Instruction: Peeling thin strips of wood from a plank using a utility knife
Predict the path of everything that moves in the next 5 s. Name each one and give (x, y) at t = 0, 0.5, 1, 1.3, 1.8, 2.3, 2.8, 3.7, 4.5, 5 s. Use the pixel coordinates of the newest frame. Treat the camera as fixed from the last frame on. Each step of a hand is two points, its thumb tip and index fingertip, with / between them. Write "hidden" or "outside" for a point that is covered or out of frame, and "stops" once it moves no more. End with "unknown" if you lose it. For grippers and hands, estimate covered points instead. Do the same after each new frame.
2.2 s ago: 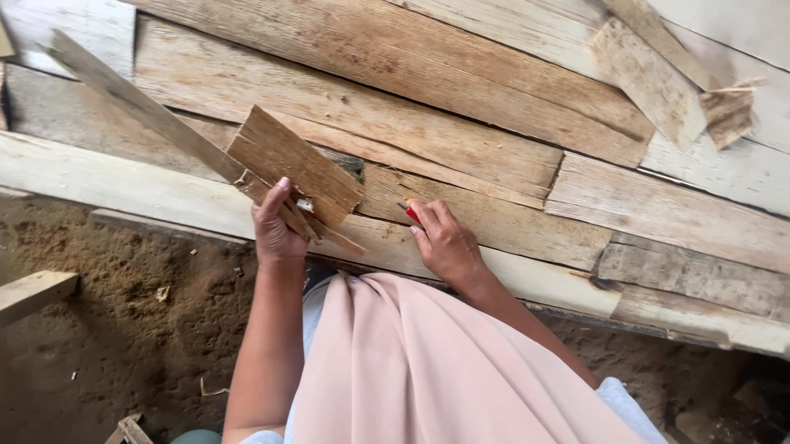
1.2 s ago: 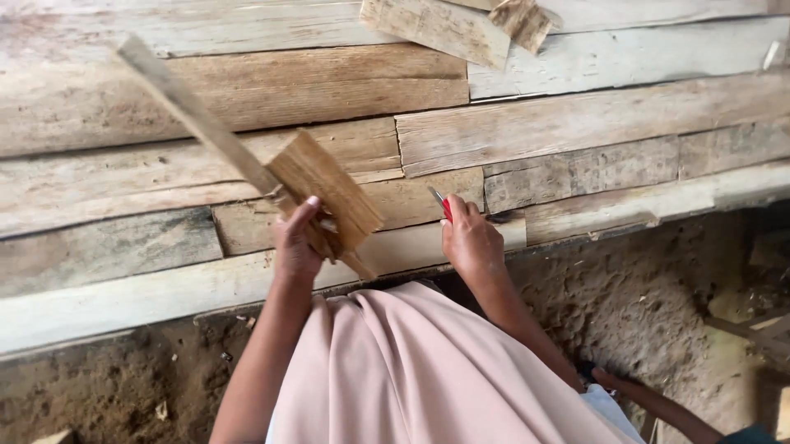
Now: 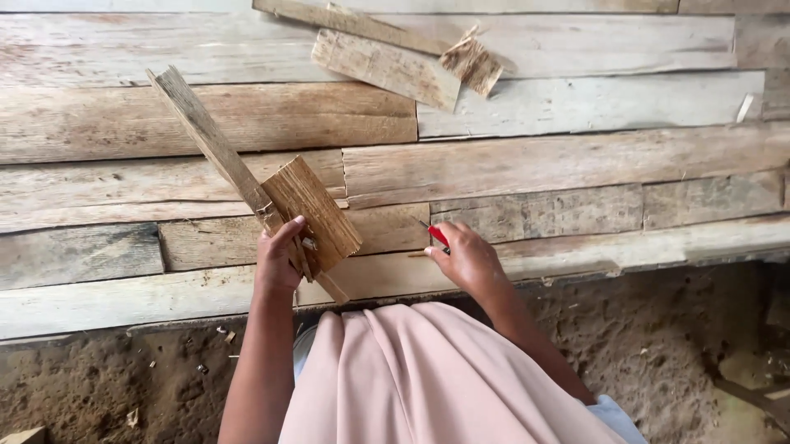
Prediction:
red utility knife: (438, 236) (406, 126) (388, 94) (416, 64) (362, 97) (316, 119) (376, 109) (299, 162) (380, 131) (380, 148)
bundle of wood veneer scraps: (286, 216) (308, 162) (282, 137) (273, 135) (286, 126) (259, 129) (221, 128) (211, 120) (203, 105) (209, 100)
bunch of pale veneer offcuts with a long slat: (397, 59) (397, 59) (334, 74) (324, 6) (273, 51) (221, 47) (183, 50) (156, 59) (156, 44) (169, 34)
left hand: (301, 221)/(291, 220) (323, 169)/(312, 166) (302, 148)/(292, 152) (294, 138)/(285, 144) (311, 133)/(305, 139) (281, 139)/(277, 141) (241, 131)/(241, 132) (231, 134)/(235, 146) (211, 119)/(215, 117) (218, 113)/(220, 120)
right hand: (433, 252)/(435, 231) (399, 142)/(408, 113) (386, 110)/(396, 93) (402, 79)/(412, 67) (359, 107)/(361, 89) (328, 123)/(308, 94) (343, 111)/(355, 92) (290, 160)/(275, 135) (380, 140)/(389, 133) (378, 153)/(386, 148)

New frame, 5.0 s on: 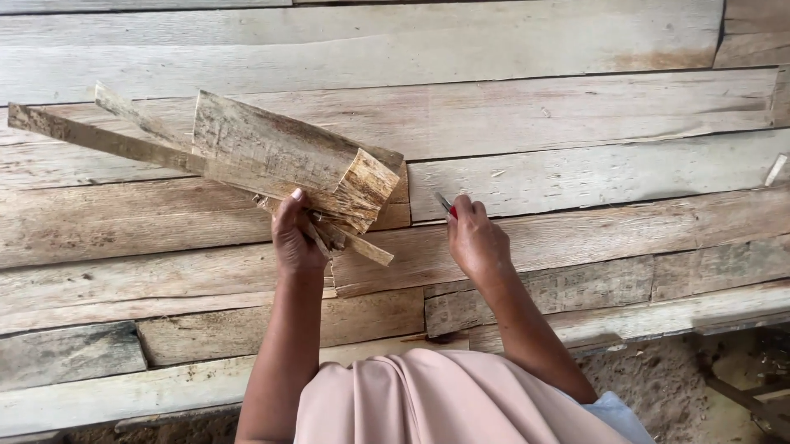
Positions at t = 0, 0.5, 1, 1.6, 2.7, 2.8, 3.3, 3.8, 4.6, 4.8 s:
red utility knife: (453, 213) (401, 239) (393, 225) (408, 225) (527, 262) (518, 273) (537, 299) (540, 300) (536, 261) (579, 225)
bundle of wood veneer scraps: (286, 183) (238, 188) (255, 220) (294, 250) (364, 255) (376, 256) (375, 255) (370, 256) (375, 253) (408, 246)
bunch of pale veneer offcuts with a long slat: (281, 160) (226, 167) (245, 204) (290, 236) (359, 239) (371, 238) (367, 233) (358, 234) (368, 231) (403, 224)
left hand: (295, 195)/(297, 203) (246, 209)/(250, 205) (259, 241)/(264, 234) (302, 272)/(307, 270) (372, 275)/(367, 277) (379, 269)/(378, 278) (366, 280)/(368, 267) (360, 283)/(361, 264) (373, 282)/(372, 255) (408, 269)/(406, 240)
right hand: (452, 220)/(459, 213) (404, 246)/(406, 234) (387, 228)/(392, 221) (395, 227)/(401, 219) (520, 271)/(526, 264) (516, 276)/(520, 271) (513, 298)/(514, 296) (512, 294)/(517, 295) (537, 268)/(533, 256) (573, 232)/(574, 217)

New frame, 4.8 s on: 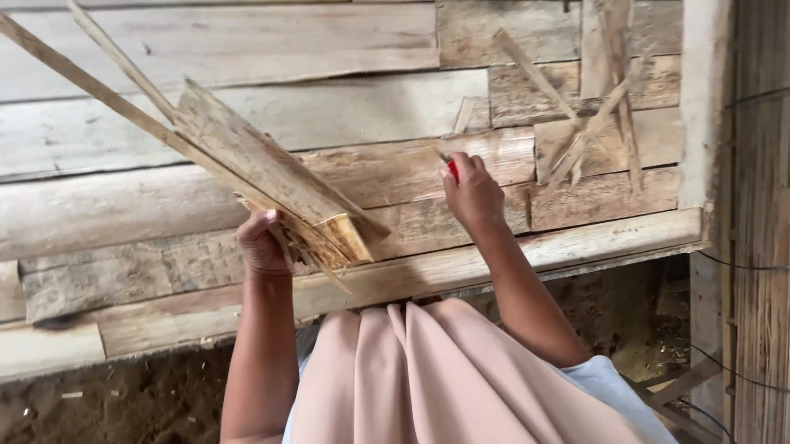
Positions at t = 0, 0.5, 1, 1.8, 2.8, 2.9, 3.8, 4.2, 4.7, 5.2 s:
red utility knife: (453, 169) (432, 146) (438, 144) (431, 169) (525, 167) (531, 167) (475, 283) (475, 282) (471, 247) (469, 223)
bundle of wood veneer scraps: (274, 191) (326, 175) (319, 180) (312, 166) (328, 176) (354, 179) (344, 256) (361, 256) (357, 242) (378, 199)
bunch of pale veneer offcuts with a long slat: (265, 166) (337, 162) (329, 167) (324, 152) (339, 157) (365, 156) (350, 245) (375, 248) (369, 231) (390, 183)
small white wood chip: (464, 116) (430, 138) (436, 140) (353, 181) (376, 193) (407, 195) (380, 281) (400, 279) (396, 268) (448, 234)
left hand: (273, 215)/(274, 185) (332, 209)/(328, 202) (321, 210)/(312, 201) (335, 191)/(323, 193) (348, 198)/(334, 198) (370, 201)/(358, 202) (345, 277)/(343, 260) (368, 282)/(363, 273) (364, 270)/(358, 257) (388, 230)/(380, 234)
right hand: (448, 176)/(449, 161) (420, 155)/(426, 158) (427, 149)/(430, 156) (417, 169)/(426, 167) (514, 175)/(518, 174) (517, 179)/(521, 177) (456, 276)/(458, 271) (454, 276)/(454, 272) (464, 252)/(470, 249) (465, 224)/(466, 219)

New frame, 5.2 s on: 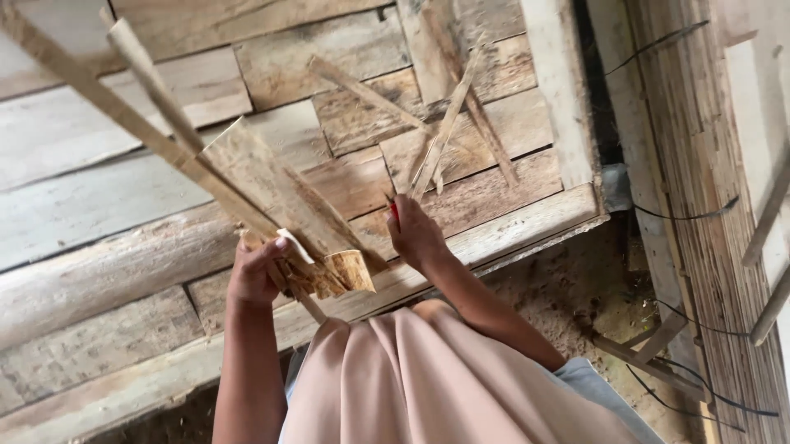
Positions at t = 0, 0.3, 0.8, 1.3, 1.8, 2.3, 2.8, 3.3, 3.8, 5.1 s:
red utility knife: (395, 212) (437, 170) (396, 158) (338, 192) (374, 184) (386, 178) (347, 220) (414, 165) (355, 214) (420, 189)
bundle of wood veneer scraps: (265, 216) (266, 196) (281, 206) (277, 212) (275, 218) (272, 220) (318, 200) (303, 206) (308, 201) (324, 190)
bunch of pale veneer offcuts with a long slat: (274, 197) (279, 182) (292, 192) (287, 195) (290, 203) (283, 203) (341, 180) (322, 192) (330, 183) hidden
small white wood chip: (295, 245) (294, 223) (302, 230) (307, 231) (304, 236) (294, 238) (315, 232) (333, 227) hidden hidden
thin pale wood strip: (448, 121) (448, 121) (399, 150) (337, 215) (305, 255) (309, 266) hidden hidden hidden hidden
thin tan wood strip: (373, 97) (373, 97) (373, 97) (373, 97) (373, 97) (333, 115) (278, 134) (243, 146) hidden hidden
thin reddish-brown wood strip: (475, 105) (475, 105) (475, 105) (475, 105) (475, 105) (475, 105) (475, 105) (401, 149) (342, 197) hidden
rectangular wood veneer piece: (434, 49) (434, 49) (434, 49) (434, 49) (434, 49) (434, 49) (434, 49) (434, 49) (434, 49) (359, 176)
left hand: (283, 245)/(277, 251) (284, 219)/(276, 233) (297, 229)/(287, 230) (300, 229)/(290, 232) (295, 231)/(286, 237) (283, 235)/(275, 240) (337, 226)/(331, 230) (316, 229)/(311, 231) (328, 229)/(321, 229) (338, 210)/(333, 210)
right hand: (388, 215)/(393, 208) (423, 180)/(434, 177) (390, 178)/(404, 172) (337, 210)/(341, 198) (369, 202)/(386, 192) (388, 194)/(397, 188) (351, 229)/(349, 220) (410, 179)/(423, 169) (354, 231)/(355, 217) (399, 214)/(412, 201)

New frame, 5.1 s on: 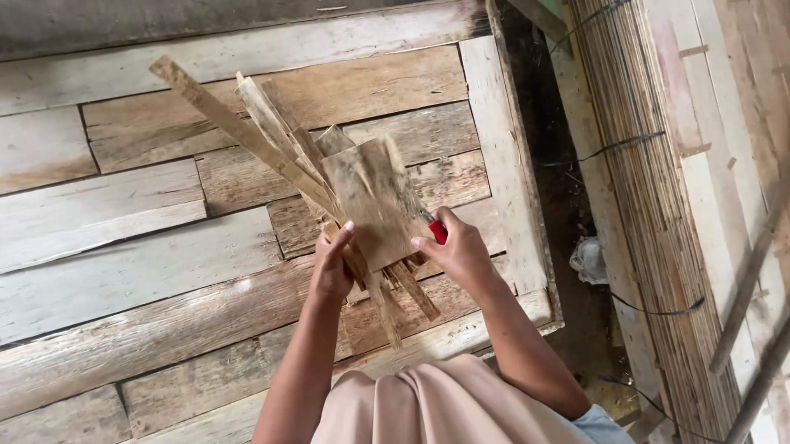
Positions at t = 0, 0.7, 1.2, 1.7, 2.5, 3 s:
red utility knife: (438, 231) (376, 335) stops
bundle of wood veneer scraps: (339, 207) (365, 221) (487, 235) (464, 245) hidden hidden
rectangular wood veneer piece: (377, 205) (386, 213) (500, 227) (467, 235) hidden hidden
left hand: (352, 230)/(347, 228) (361, 237)/(353, 246) (486, 245)/(437, 214) (460, 283)/(463, 261) (361, 299)/(357, 278) (351, 306)/(346, 283)
right hand: (414, 242)/(428, 228) (473, 291)/(437, 280) (478, 291)/(503, 274) (466, 268)/(473, 262) (434, 296)/(440, 259) (432, 298)/(434, 262)

